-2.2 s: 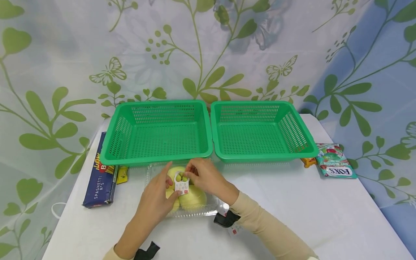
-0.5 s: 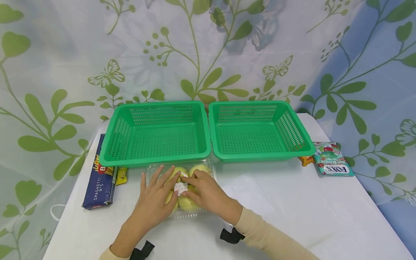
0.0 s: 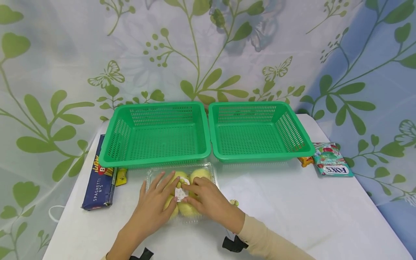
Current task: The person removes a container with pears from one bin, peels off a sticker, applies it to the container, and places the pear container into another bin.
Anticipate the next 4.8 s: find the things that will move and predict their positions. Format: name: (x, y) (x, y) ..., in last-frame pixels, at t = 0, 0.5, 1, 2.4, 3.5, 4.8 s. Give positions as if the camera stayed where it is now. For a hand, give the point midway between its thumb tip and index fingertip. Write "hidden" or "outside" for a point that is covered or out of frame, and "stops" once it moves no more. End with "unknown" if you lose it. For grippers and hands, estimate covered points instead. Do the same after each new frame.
left hand: (181, 189) (181, 189) (172, 188) (147, 186) stops
right hand: (184, 194) (184, 195) (191, 189) (218, 181) (220, 182) (225, 182)

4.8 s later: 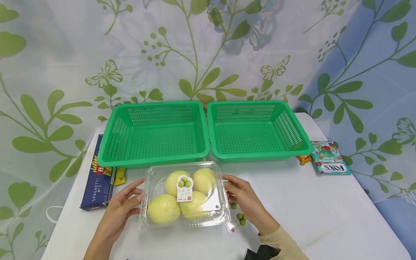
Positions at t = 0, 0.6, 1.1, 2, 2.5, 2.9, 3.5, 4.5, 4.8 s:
clear plastic container of pears: (184, 196) (186, 196) (189, 193) (196, 185) (201, 179) (209, 172) (220, 162) (230, 149) (234, 143)
white pear label sticker: (185, 188) (186, 187) (189, 185) (196, 176) (200, 171) (209, 163) (219, 153) (230, 140) (234, 134)
left hand: (146, 188) (146, 188) (144, 186) (150, 180) (155, 175) (163, 167) (175, 158) (187, 144) (192, 138)
right hand: (224, 181) (227, 180) (231, 176) (238, 167) (243, 161) (252, 153) (260, 145) (268, 134) (270, 130)

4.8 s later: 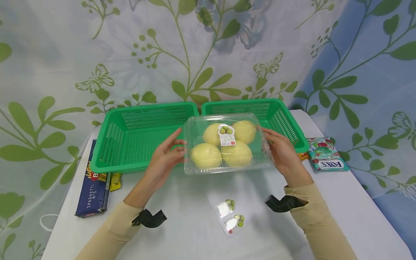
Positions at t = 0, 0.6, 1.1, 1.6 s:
clear plastic container of pears: (227, 144) (236, 133) (240, 127) (245, 128)
white pear label sticker: (227, 135) (236, 125) (240, 117) (247, 120)
left hand: (185, 140) (198, 130) (207, 120) (222, 123)
right hand: (264, 129) (270, 119) (274, 112) (272, 116)

